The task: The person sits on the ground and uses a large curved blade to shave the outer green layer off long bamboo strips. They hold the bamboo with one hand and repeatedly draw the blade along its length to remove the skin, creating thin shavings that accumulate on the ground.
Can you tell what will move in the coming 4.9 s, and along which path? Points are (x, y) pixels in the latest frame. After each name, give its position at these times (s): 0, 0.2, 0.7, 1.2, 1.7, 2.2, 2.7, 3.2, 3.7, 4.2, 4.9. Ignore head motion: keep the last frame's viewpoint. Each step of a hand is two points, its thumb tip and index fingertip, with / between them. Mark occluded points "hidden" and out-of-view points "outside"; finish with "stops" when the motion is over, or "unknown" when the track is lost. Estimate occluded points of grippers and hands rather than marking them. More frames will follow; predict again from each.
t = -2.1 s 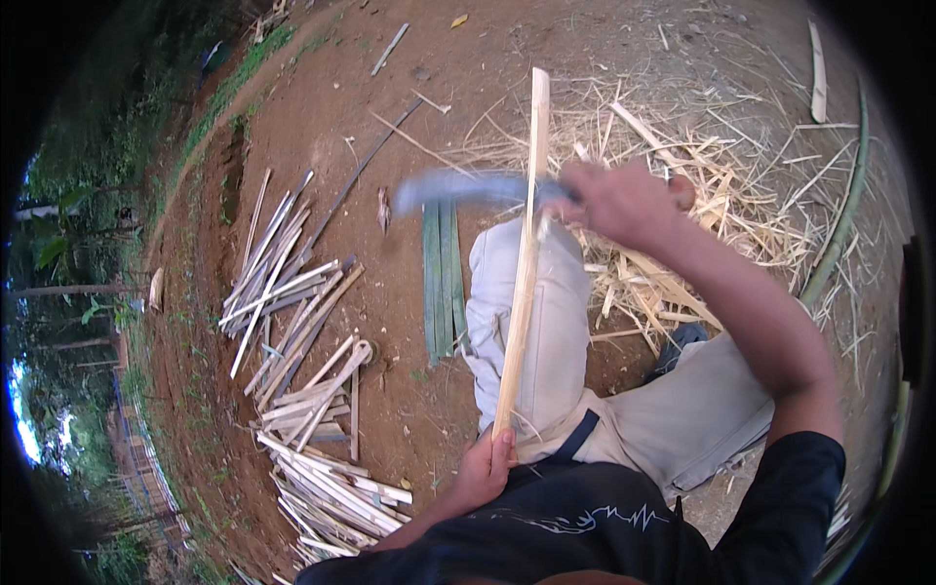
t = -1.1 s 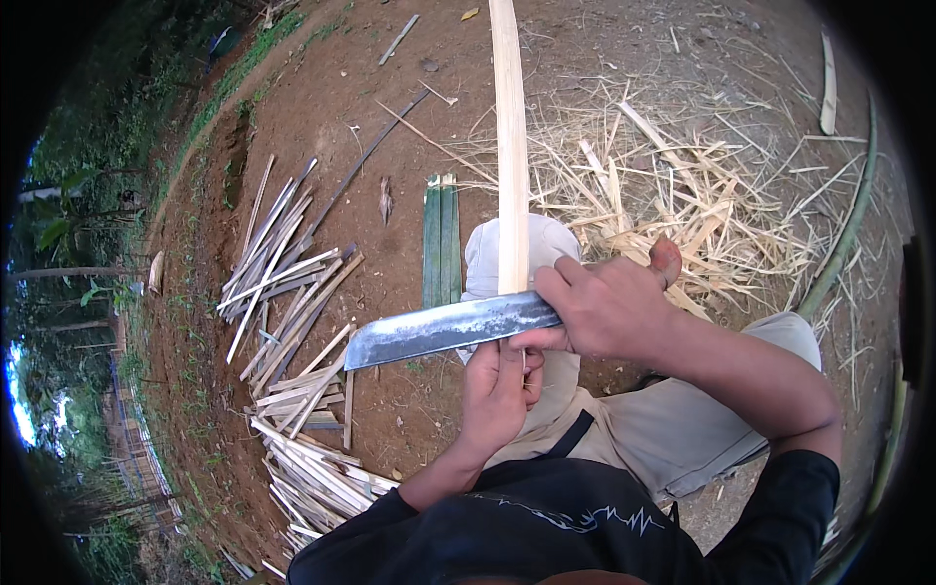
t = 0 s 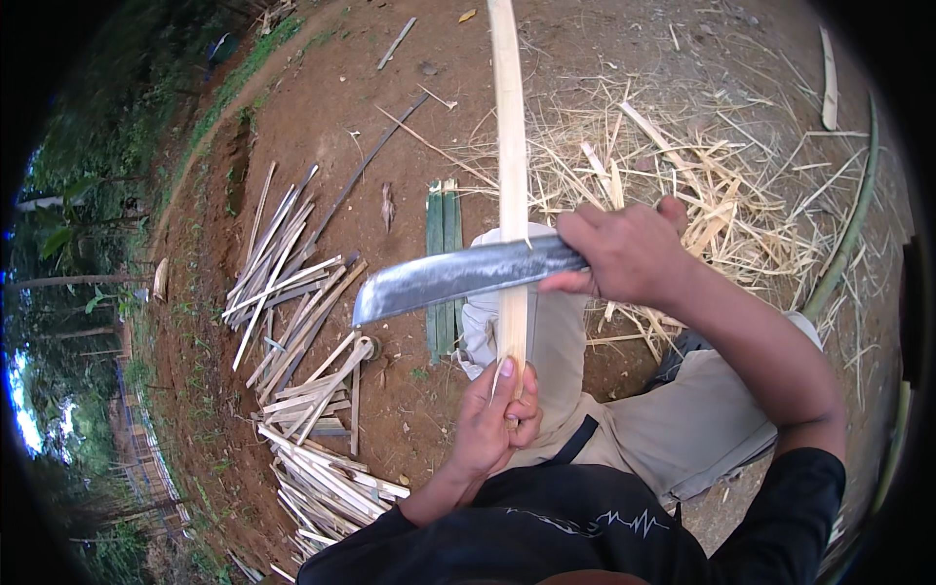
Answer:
machete with reddish wooden handle: (512, 263) (546, 105) (621, 76) (725, 97) (604, 176) (660, 135) (683, 82) (541, 252) (592, 101) (543, 221) (633, 94)
bamboo strip with pale inner face: (513, 197) (531, 208) (567, 253) (518, 262) (442, 121) (446, 185) (540, 265) (559, 251) (584, 303) (558, 300) (544, 277)
left hand: (503, 362)/(531, 384) (511, 383)/(537, 408) (508, 412)/(526, 435) (466, 435)/(487, 455) (505, 216)/(541, 205) (530, 230)/(502, 214) (515, 321)/(509, 341) (543, 284)/(558, 322) (568, 341)/(566, 368) (547, 350)/(549, 377) (522, 328)/(554, 348)
right hand: (544, 293)/(581, 238) (586, 157)/(626, 149) (634, 94)/(665, 119) (709, 80)/(714, 119) (551, 210)/(576, 221) (618, 168)/(617, 169) (654, 81)/(658, 93) (595, 228)/(610, 217) (654, 141)/(644, 135) (624, 185)/(620, 189) (647, 152)/(662, 162)

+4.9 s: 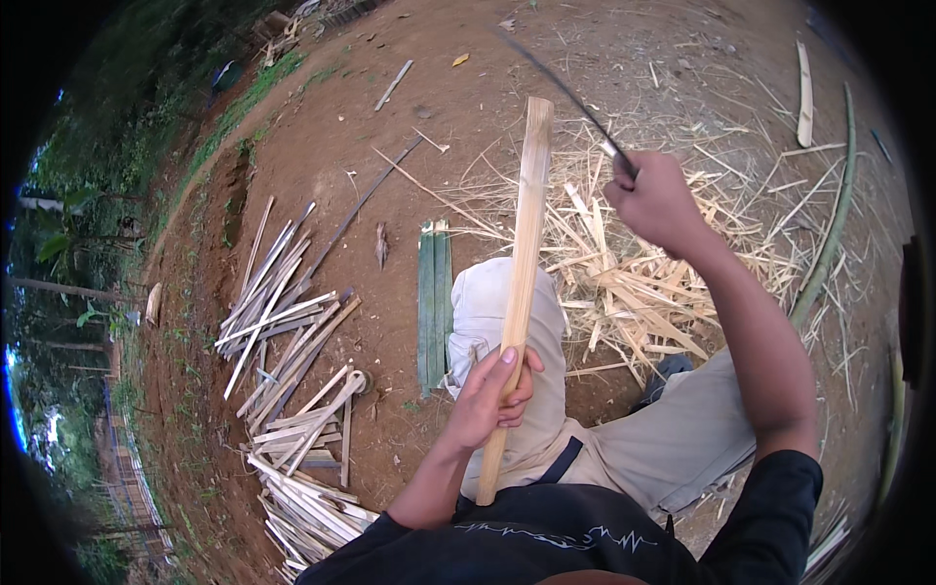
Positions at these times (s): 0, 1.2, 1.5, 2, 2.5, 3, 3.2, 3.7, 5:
machete with reddish wooden handle: (603, 135) (640, 114) (579, 144) (569, 150) (626, 165) (781, 202) (782, 241) (775, 243) (678, 151)
bamboo strip with pale inner face: (521, 292) (515, 277) (503, 283) (534, 315) (416, 295) (442, 308) stops
green-skinned bamboo strip: (426, 310) (426, 310) (426, 310) (426, 310) (426, 310) (432, 337) (445, 336) (439, 288) (636, 285)
left hand: (506, 348)/(537, 367) (518, 362)/(532, 383) (508, 316)/(533, 338) (538, 385)/(536, 398) (417, 321)/(428, 333) (438, 338)/(442, 338) (440, 329)/(445, 326) (427, 279)/(432, 271) (590, 372)/(611, 380)
right hand: (616, 186)/(630, 194) (656, 151)/(658, 154) (613, 195)/(620, 195) (620, 184)/(615, 183) (666, 199)/(667, 194) (791, 251)/(800, 253) (798, 287)/(807, 288) (771, 275)/(790, 282) (708, 206)/(722, 215)

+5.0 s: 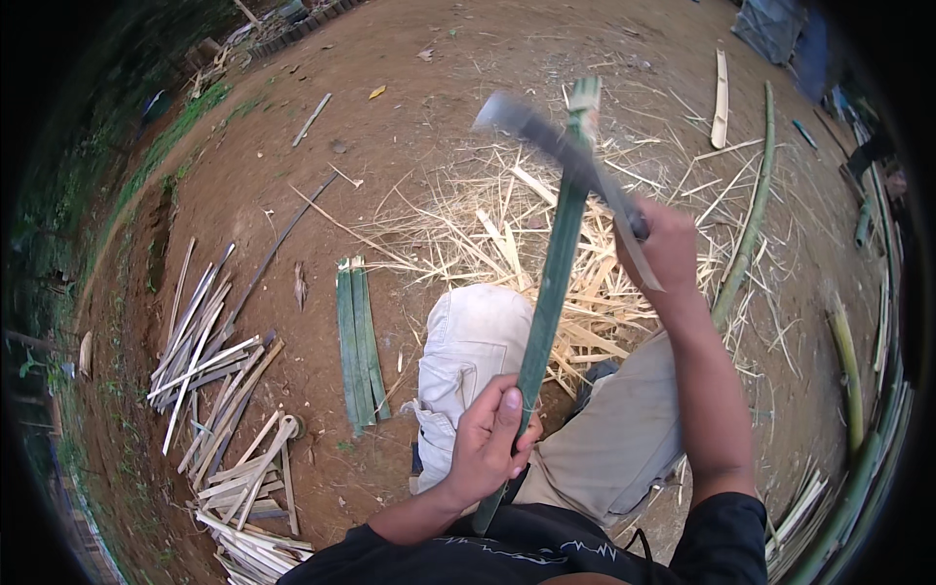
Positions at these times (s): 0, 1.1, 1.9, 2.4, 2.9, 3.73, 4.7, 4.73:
machete with reddish wooden handle: (585, 168) (497, 326) (487, 310) (509, 254) (502, 275) (558, 219) (558, 243) (556, 242)
green-skinned bamboo strip: (550, 300) (481, 296) (505, 300) (497, 307) (503, 318) (435, 263) (407, 228) (401, 233)
left hand: (514, 389)/(537, 393) (469, 346)/(490, 342) (496, 363)/(503, 350) (496, 365)/(495, 342) (492, 381)/(493, 360) (413, 316)/(474, 311) (268, 210)/(227, 159) (272, 213)/(238, 152)
right hand: (617, 217)/(631, 223) (550, 307)/(552, 305) (549, 295)/(555, 291) (575, 250)/(571, 246) (572, 254)/(569, 252) (522, 260)/(561, 292) (535, 318)/(536, 303) (536, 320)/(536, 304)

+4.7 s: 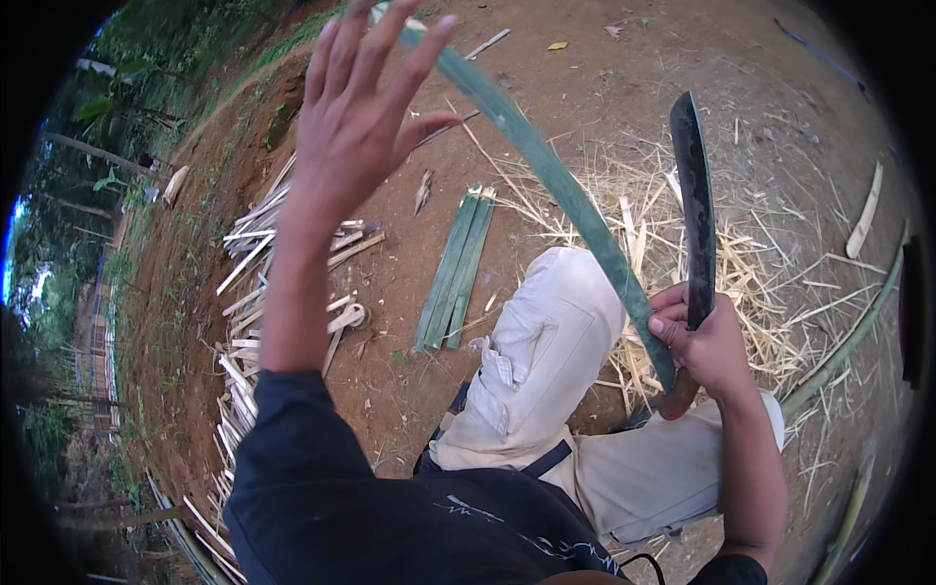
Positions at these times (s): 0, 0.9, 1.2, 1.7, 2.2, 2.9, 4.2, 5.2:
machete with reddish wooden handle: (701, 260) (597, 290) (546, 350) (511, 391) (518, 415) (532, 410) (708, 220) (484, 399)
green-skinned bamboo strip: (562, 181) (594, 280) (589, 296) (588, 298) (589, 314) (587, 296) (584, 299) (560, 282)
left hand: (455, 104)/(446, 32) (565, 307)/(564, 332) (549, 321)/(562, 350) (524, 359)/(539, 402) (536, 373)/(547, 418) (535, 371)/(545, 418) (480, 394)/(486, 441) (498, 362)/(506, 389)
right hand: (652, 323)/(658, 309) (632, 341)/(642, 324) (580, 396)/(594, 380) (559, 415)/(574, 394) (578, 403)/(591, 392) (588, 396)/(595, 392) (713, 260)/(712, 258) (538, 399)/(544, 394)

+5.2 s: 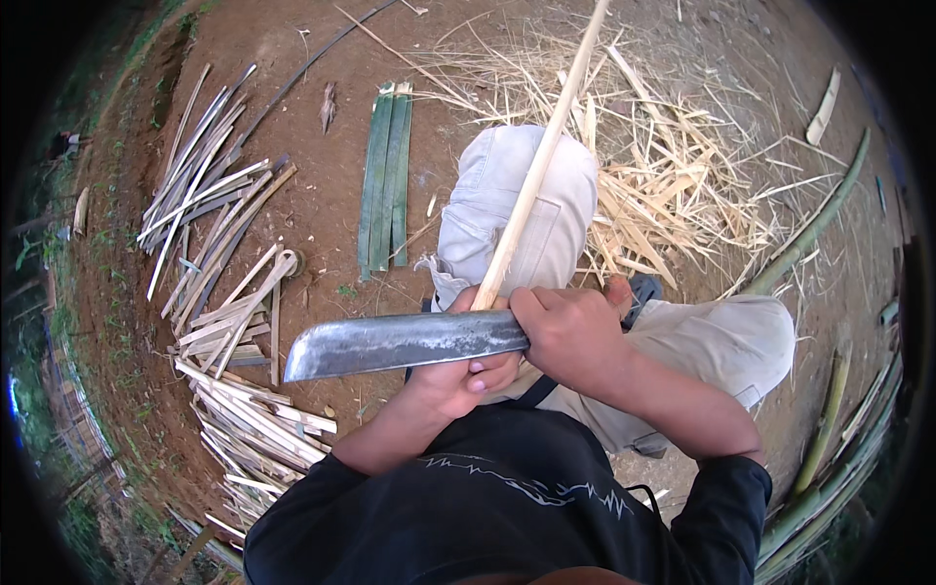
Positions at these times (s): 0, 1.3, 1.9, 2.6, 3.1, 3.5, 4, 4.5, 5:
machete with reddish wooden handle: (468, 335) (489, 300) (494, 295) (518, 223) (631, 121) (635, 93) (697, 114) (686, 129) (727, 131)
green-skinned bamboo strip: (537, 175) (541, 179) (553, 184) (538, 171) (537, 178) (523, 180) (554, 212) (568, 193) (560, 113)
left hand: (476, 288)/(496, 321) (507, 304)/(513, 303) (512, 316)/(507, 298) (501, 346)/(496, 326) (479, 367)/(470, 358) (458, 377)/(450, 373) (439, 398)/(439, 394) (452, 360)/(455, 351) (307, 232)/(352, 224)
right hand: (532, 320)/(540, 314) (557, 287)/(564, 286) (574, 253)/(581, 250) (596, 225)/(594, 219) (654, 164)/(650, 166) (668, 144)/(662, 139) (673, 125)/(679, 139) (669, 78)/(648, 99) (735, 79)/(708, 75)

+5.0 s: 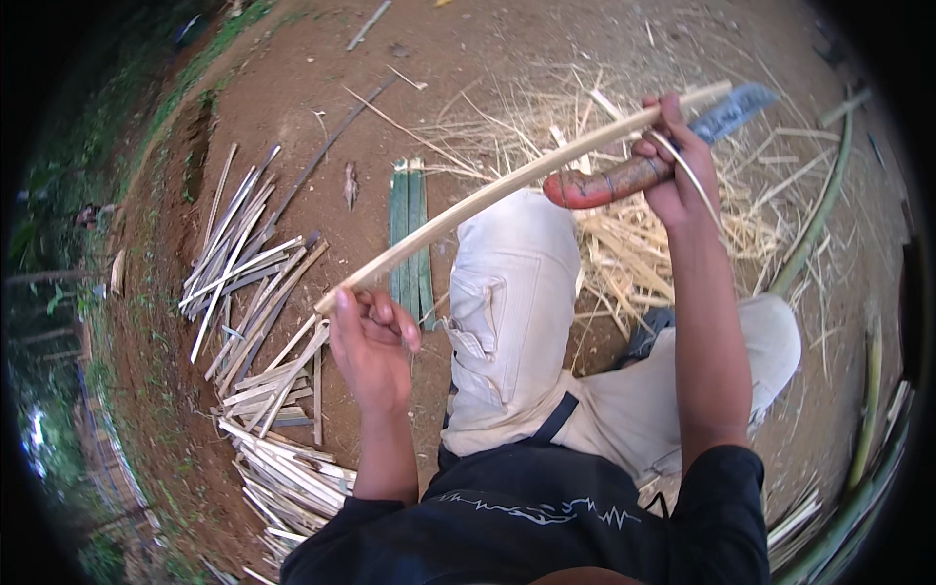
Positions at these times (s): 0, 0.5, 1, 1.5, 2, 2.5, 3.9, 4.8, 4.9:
machete with reddish wooden handle: (680, 149) (682, 158) (602, 200) (634, 173) (617, 137) (637, 116) (553, 161) (637, 132) (614, 151)
green-skinned bamboo strip: (519, 178) (477, 124) (450, 171) (285, 234) (488, 112) (492, 110) (348, 208) (287, 236) (287, 238)
left hand: (336, 297)/(372, 289) (286, 216)/(303, 200) (374, 200)/(398, 175) (245, 203)/(264, 180) (486, 184)/(470, 158) (454, 154)/(483, 166) (255, 145)/(296, 138) (133, 293)/(156, 234) (146, 321)/(160, 261)
right hand: (674, 96)/(653, 102) (682, 102)/(663, 70) (571, 153)/(558, 132) (600, 136)/(578, 133) (505, 155)/(511, 147) (525, 153)/(536, 179) (465, 223)/(471, 209) (557, 138)/(560, 146) (545, 154)/(545, 159)

